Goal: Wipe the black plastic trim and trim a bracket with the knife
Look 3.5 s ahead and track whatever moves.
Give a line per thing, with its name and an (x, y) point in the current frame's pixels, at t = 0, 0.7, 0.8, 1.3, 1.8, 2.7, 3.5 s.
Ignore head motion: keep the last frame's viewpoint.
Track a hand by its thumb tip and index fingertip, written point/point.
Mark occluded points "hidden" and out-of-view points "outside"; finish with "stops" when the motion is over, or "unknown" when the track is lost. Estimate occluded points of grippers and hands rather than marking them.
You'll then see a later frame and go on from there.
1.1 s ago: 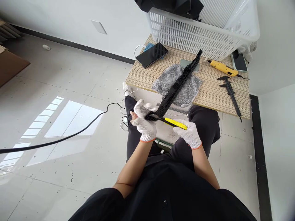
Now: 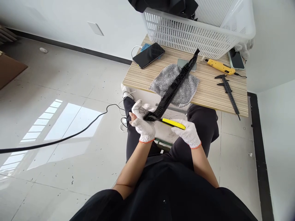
yellow and black utility knife: (171, 123) (179, 116) (177, 117) (188, 109) (184, 103) (172, 106) (180, 112)
left hand: (123, 114)/(140, 100) (131, 104)/(139, 102) (131, 104)/(139, 103) (148, 101)/(145, 97) (155, 101)/(156, 99) (155, 103)/(156, 101) (148, 101)/(152, 101)
right hand: (172, 127)/(172, 120) (179, 121)/(179, 116) (179, 122)/(179, 117) (189, 114)/(188, 110) (177, 113)/(178, 110) (171, 112)/(172, 105) (181, 118)/(184, 112)

